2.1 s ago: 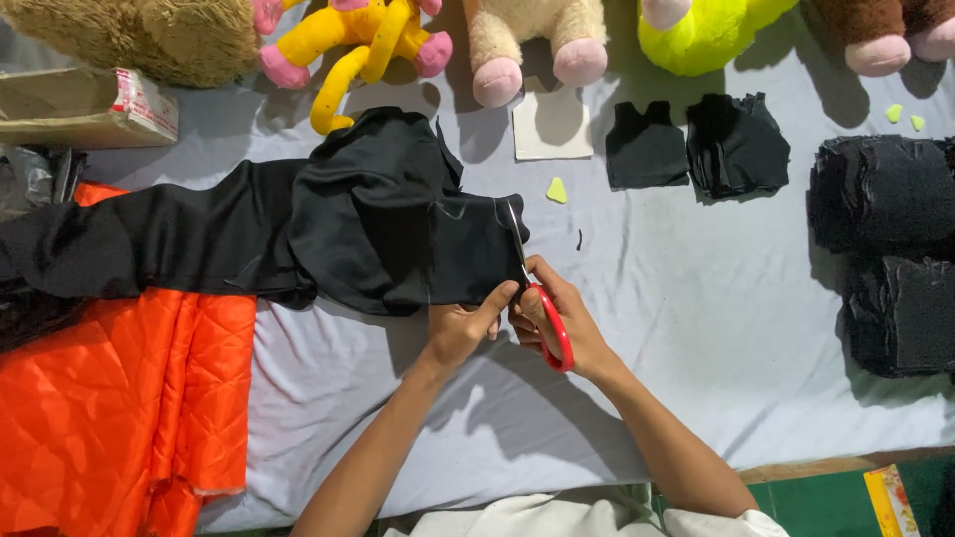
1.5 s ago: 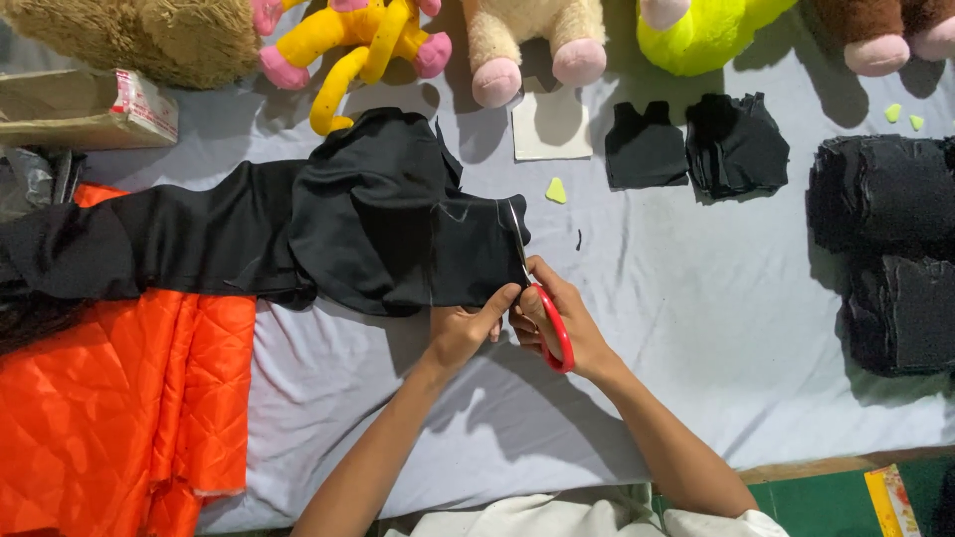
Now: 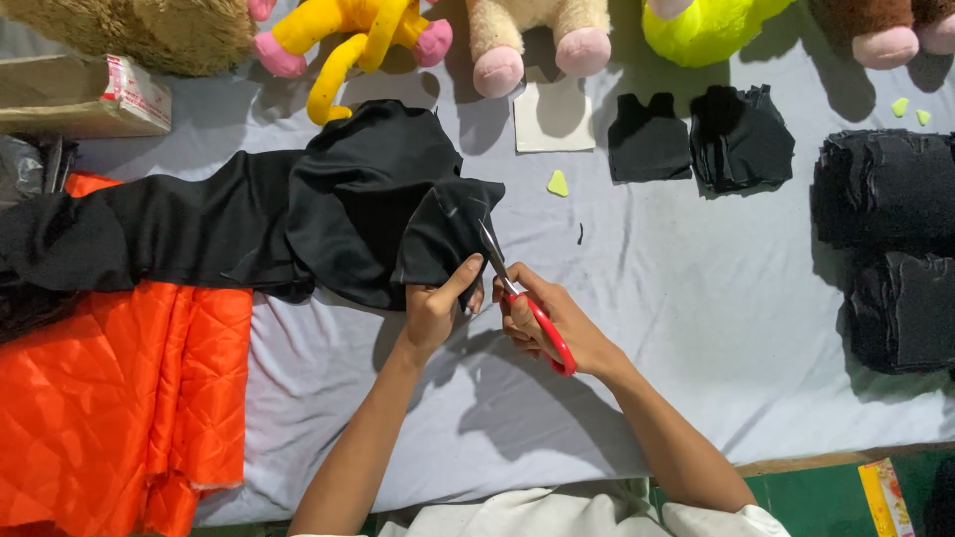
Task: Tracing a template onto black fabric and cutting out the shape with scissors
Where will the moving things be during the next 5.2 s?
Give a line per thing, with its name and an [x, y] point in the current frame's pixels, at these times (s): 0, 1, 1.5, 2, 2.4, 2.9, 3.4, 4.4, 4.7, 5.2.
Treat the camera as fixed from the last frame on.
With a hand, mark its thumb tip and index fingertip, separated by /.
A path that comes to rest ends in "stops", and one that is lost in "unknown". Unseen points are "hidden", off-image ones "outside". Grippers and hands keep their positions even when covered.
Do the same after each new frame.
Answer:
left hand: [480, 258]/[474, 302] [483, 256]/[469, 315] [483, 257]/[470, 312] [490, 263]/[475, 319] [490, 264]/[472, 319] [495, 266]/[482, 319] [496, 264]/[483, 316] [507, 267]/[487, 331] [512, 272]/[482, 328] [519, 278]/[507, 287]

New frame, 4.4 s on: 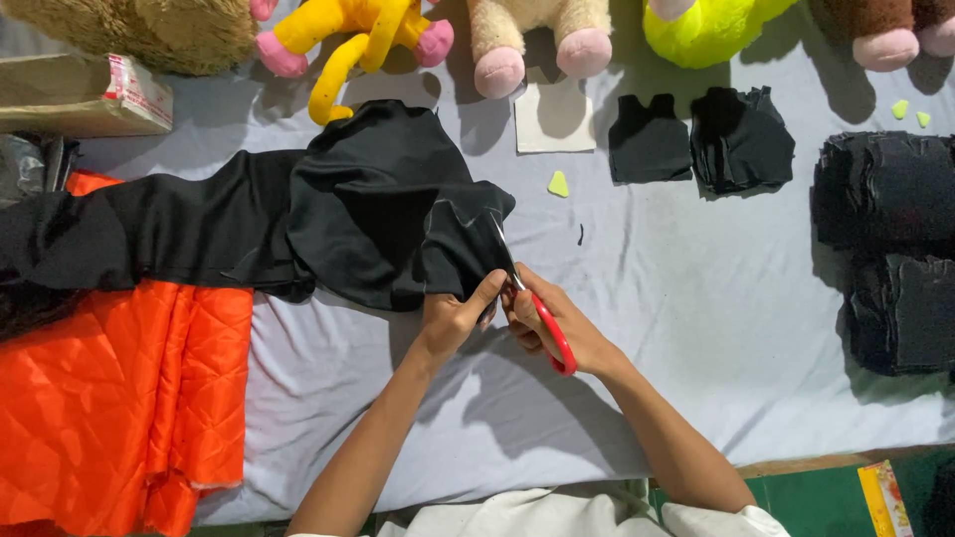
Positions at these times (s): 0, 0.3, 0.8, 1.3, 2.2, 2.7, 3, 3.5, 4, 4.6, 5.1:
red-handled scissors: [525, 292] [527, 290] [529, 290] [531, 290] [549, 278] [548, 284] [541, 291] [543, 288] [553, 277] stops
left hand: [508, 267]/[487, 330] [513, 272]/[483, 328] [520, 278]/[508, 287] [517, 281]/[506, 288] [521, 286]/[497, 312] [425, 235]/[441, 260] [495, 132]/[508, 154] [499, 142]/[461, 172] [487, 161]/[465, 153] [499, 194]/[470, 164] [501, 233]/[473, 173]
right hand: [513, 286]/[500, 311] [520, 284]/[499, 307] [524, 283]/[501, 304] [527, 280]/[501, 300] [532, 270]/[523, 284] [529, 277]/[524, 289] [517, 294]/[521, 298] [521, 291]/[522, 299] [537, 269]/[528, 290] [535, 271]/[523, 286] [533, 278]/[524, 288]

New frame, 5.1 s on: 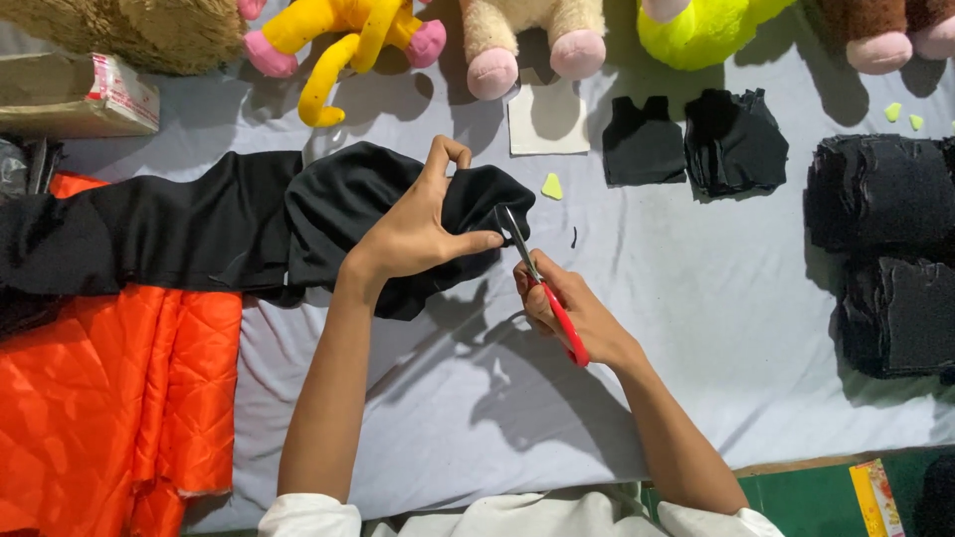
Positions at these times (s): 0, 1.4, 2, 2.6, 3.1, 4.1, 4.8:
left hand: [493, 239]/[464, 179] [487, 225]/[492, 161] [484, 214]/[496, 174] [487, 222]/[504, 180] [490, 222]/[507, 179] [481, 241]/[502, 171] [477, 237]/[497, 167]

